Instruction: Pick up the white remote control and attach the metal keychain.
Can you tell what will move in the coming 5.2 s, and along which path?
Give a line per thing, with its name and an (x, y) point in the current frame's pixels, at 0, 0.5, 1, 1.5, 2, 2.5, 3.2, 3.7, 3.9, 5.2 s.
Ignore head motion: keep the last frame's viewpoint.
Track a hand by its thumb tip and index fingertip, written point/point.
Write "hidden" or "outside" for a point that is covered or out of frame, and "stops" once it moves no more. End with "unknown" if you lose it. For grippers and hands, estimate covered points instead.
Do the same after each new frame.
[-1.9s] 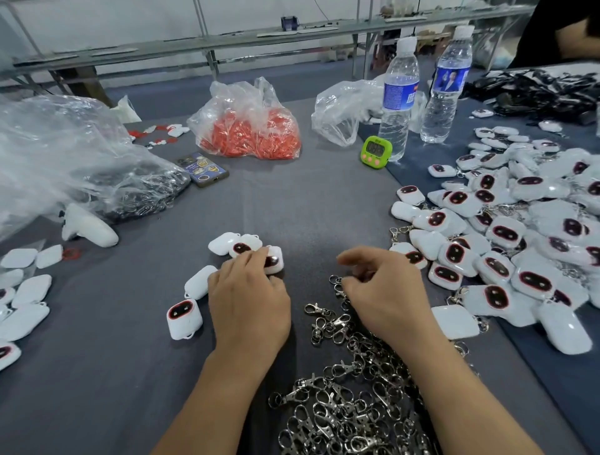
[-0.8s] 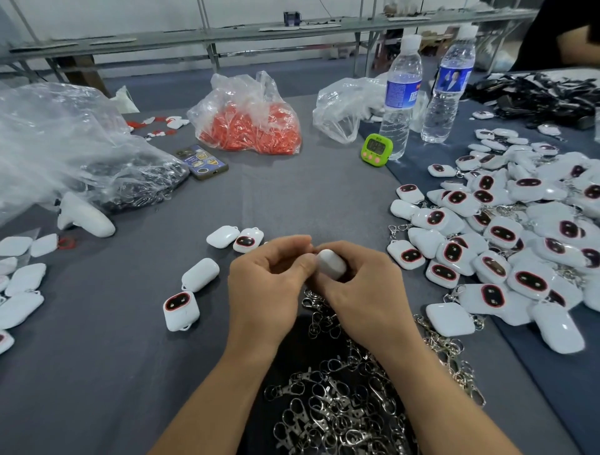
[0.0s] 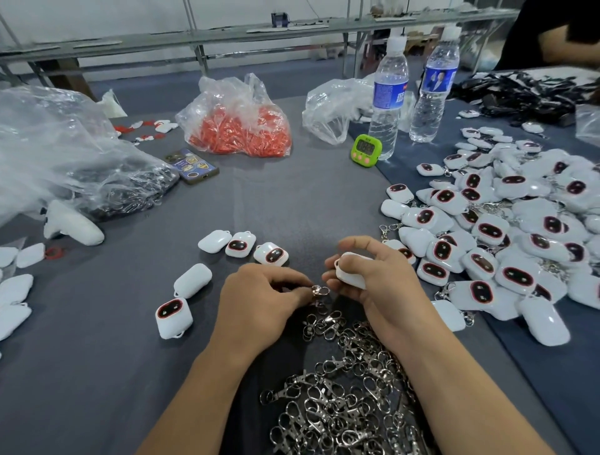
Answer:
white remote control with red-rimmed black panel: (353, 270) (345, 269) (355, 263) (348, 269) (342, 273) (344, 272) (349, 269) (347, 267) (336, 270) (325, 266)
metal keychain clasp: (320, 294) (311, 269) (317, 265) (318, 279) (316, 280) (317, 280) (320, 281) (305, 269) (306, 271) (308, 283)
left hand: (315, 290)/(320, 279) (306, 270)/(312, 264) (310, 264)/(313, 256) (315, 278)/(322, 273) (311, 276)/(318, 276) (315, 273)/(321, 259) (312, 278)/(321, 275) (302, 273)/(309, 267) (267, 251)/(270, 245) (307, 291)/(313, 282)
right hand: (339, 267)/(337, 250) (313, 273)/(307, 268) (322, 265)/(321, 264) (323, 276)/(316, 273) (317, 283)/(310, 278) (318, 274)/(313, 275) (322, 271)/(316, 270) (321, 273)/(312, 264) (334, 277)/(301, 255) (321, 272)/(316, 259)

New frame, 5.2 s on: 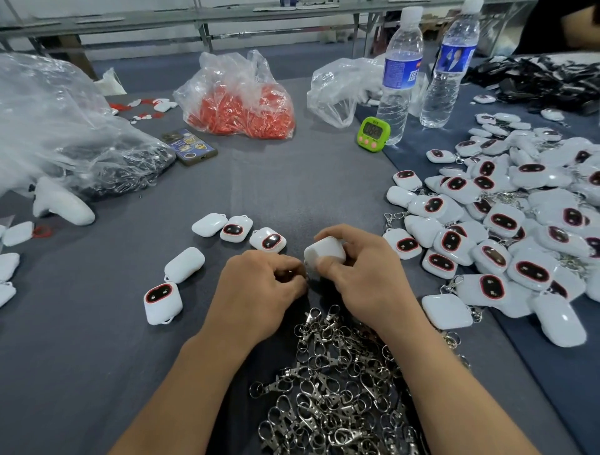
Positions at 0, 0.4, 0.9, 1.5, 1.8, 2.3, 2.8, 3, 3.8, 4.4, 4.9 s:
white remote control with red-rimmed black panel: (324, 254) (325, 258) (325, 258) (324, 267) (332, 255) (334, 251) (335, 250) (334, 253) (336, 245) (330, 246) (327, 246)
metal keychain clasp: (306, 272) (305, 273) (307, 274) (305, 277) (312, 260) (314, 252) (313, 271) (314, 264) (317, 260) (311, 263) (306, 260)
left hand: (304, 280)/(311, 271) (306, 279)/(306, 278) (306, 281)/(312, 274) (305, 283)/(313, 276) (317, 268)/(320, 253) (315, 259)/(318, 249) (322, 262)/(321, 263) (315, 266)/(314, 262) (318, 259)/(326, 247) (314, 263)/(325, 264) (310, 258)/(313, 252)
right hand: (319, 261)/(314, 246) (319, 262)/(311, 244) (322, 264)/(311, 247) (323, 273)/(310, 257) (330, 257)/(319, 248) (332, 254)/(321, 247) (335, 252)/(319, 241) (332, 254)/(319, 243) (329, 248)/(318, 229) (326, 249)/(314, 233) (325, 259)/(312, 237)

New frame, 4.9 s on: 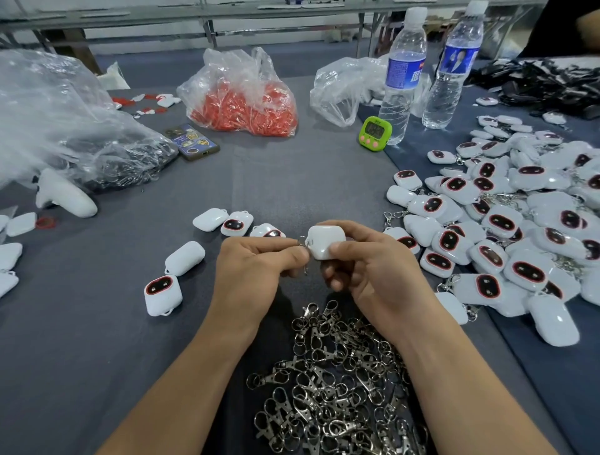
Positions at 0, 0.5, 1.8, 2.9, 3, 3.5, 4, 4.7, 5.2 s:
white remote control with red-rimmed black panel: (326, 242) (328, 246) (323, 254) (324, 243) (343, 224) hidden hidden hidden hidden
white remote control with red-rimmed black panel: (268, 234) (268, 234) (268, 234) (268, 234) (268, 234) (288, 247) (308, 259) (327, 276) (352, 241)
metal keychain clasp: (306, 255) (310, 252) (299, 251) (317, 285) (324, 262) hidden hidden hidden hidden
metal keychain clasp: hidden hidden hidden hidden hidden hidden hidden (320, 310) (316, 290)
left hand: (309, 254)/(312, 247) (310, 254)/(315, 258) (328, 257)/(323, 241) (308, 245)/(314, 234) (301, 245)/(308, 235) (294, 260)/(292, 214) (307, 258)/(323, 232) (313, 316)/(323, 305) (311, 278)/(315, 276)
right hand: (324, 255)/(312, 234) (332, 250)/(315, 238) (332, 277)/(325, 239) (315, 250)/(314, 243) (329, 234)/(333, 227) (345, 230)/(351, 219) (316, 267)/(301, 241) (323, 280)/(314, 253) (332, 255)/(343, 240)

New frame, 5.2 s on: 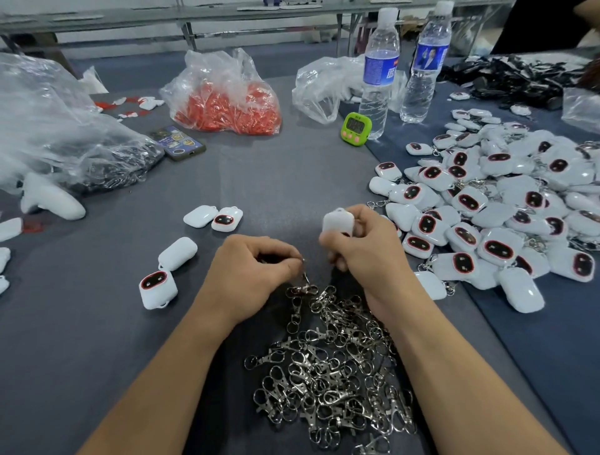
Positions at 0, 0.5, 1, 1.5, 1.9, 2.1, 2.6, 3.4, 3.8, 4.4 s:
white remote control with red-rimmed black panel: (337, 226) (336, 237) (340, 241) (345, 235) (342, 238) (344, 235) (344, 236) (314, 239) (317, 244) (314, 250)
metal keychain clasp: (306, 275) (296, 251) (303, 249) (307, 251) (306, 252) (309, 249) (305, 257) (295, 252) (299, 255) hidden
left hand: (301, 264)/(305, 261) (295, 243)/(298, 238) (301, 249)/(306, 244) (302, 250)/(307, 239) (307, 255)/(309, 245) (309, 256)/(312, 245) (294, 262)/(305, 262) (291, 259)/(288, 267) (296, 257)/(296, 264) (296, 256)/(293, 263)
right hand: (319, 243)/(329, 227) (298, 252)/(299, 249) (306, 250)/(304, 248) (309, 244)/(308, 241) (310, 251)/(306, 248) (312, 251)/(309, 249) (307, 253)/(305, 250) (307, 243)/(307, 236) (317, 238)/(311, 234) (314, 248)/(305, 241)

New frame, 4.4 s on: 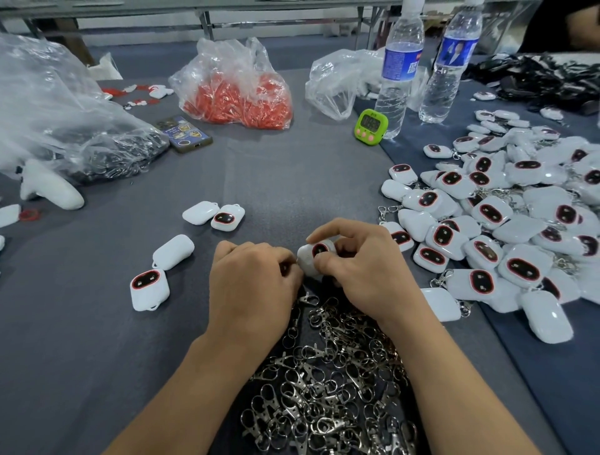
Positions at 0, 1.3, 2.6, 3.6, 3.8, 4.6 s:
white remote control with red-rimmed black panel: (317, 258) (319, 238) (320, 241) (320, 237) (318, 245) (320, 237)
metal keychain clasp: hidden (301, 240) (297, 243) (293, 250) stops
left hand: (297, 262)/(294, 270) (301, 243)/(310, 229) (299, 243)/(308, 245) (301, 238)/(310, 231) (294, 249)/(285, 271) (300, 239)/(310, 233)
right hand: (317, 255)/(308, 247) (322, 241)/(314, 225) (321, 237)/(313, 226) (323, 237)/(313, 223) (320, 243)/(312, 231) (324, 234)/(314, 221)

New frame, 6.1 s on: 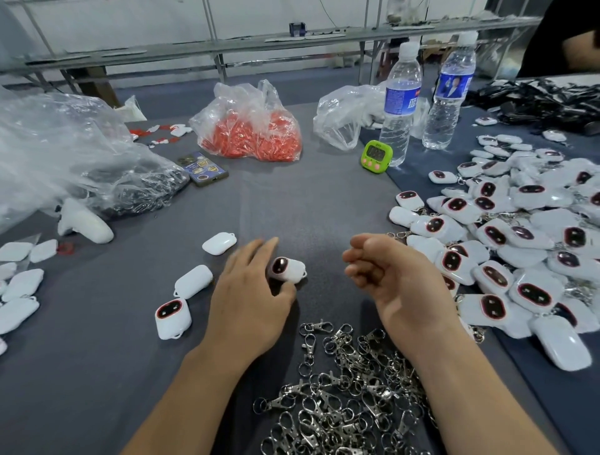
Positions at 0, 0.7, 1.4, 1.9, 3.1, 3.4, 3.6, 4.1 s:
white remote control with red-rimmed black panel: (287, 269) (342, 282) (352, 311) (355, 314) (359, 308) (355, 311) (352, 314) (350, 314)
left hand: (287, 279)/(278, 234) (329, 326)/(333, 297) (326, 277)/(321, 270) (332, 286)/(326, 269) (312, 272)/(313, 266) (318, 277)/(322, 270) (318, 280)/(319, 272) (315, 286)/(322, 278)
right hand: (360, 251)/(351, 246) (336, 274)/(327, 261) (317, 258)/(323, 281) (316, 264)/(316, 294) (326, 271)/(327, 266) (325, 277)/(320, 280) stops

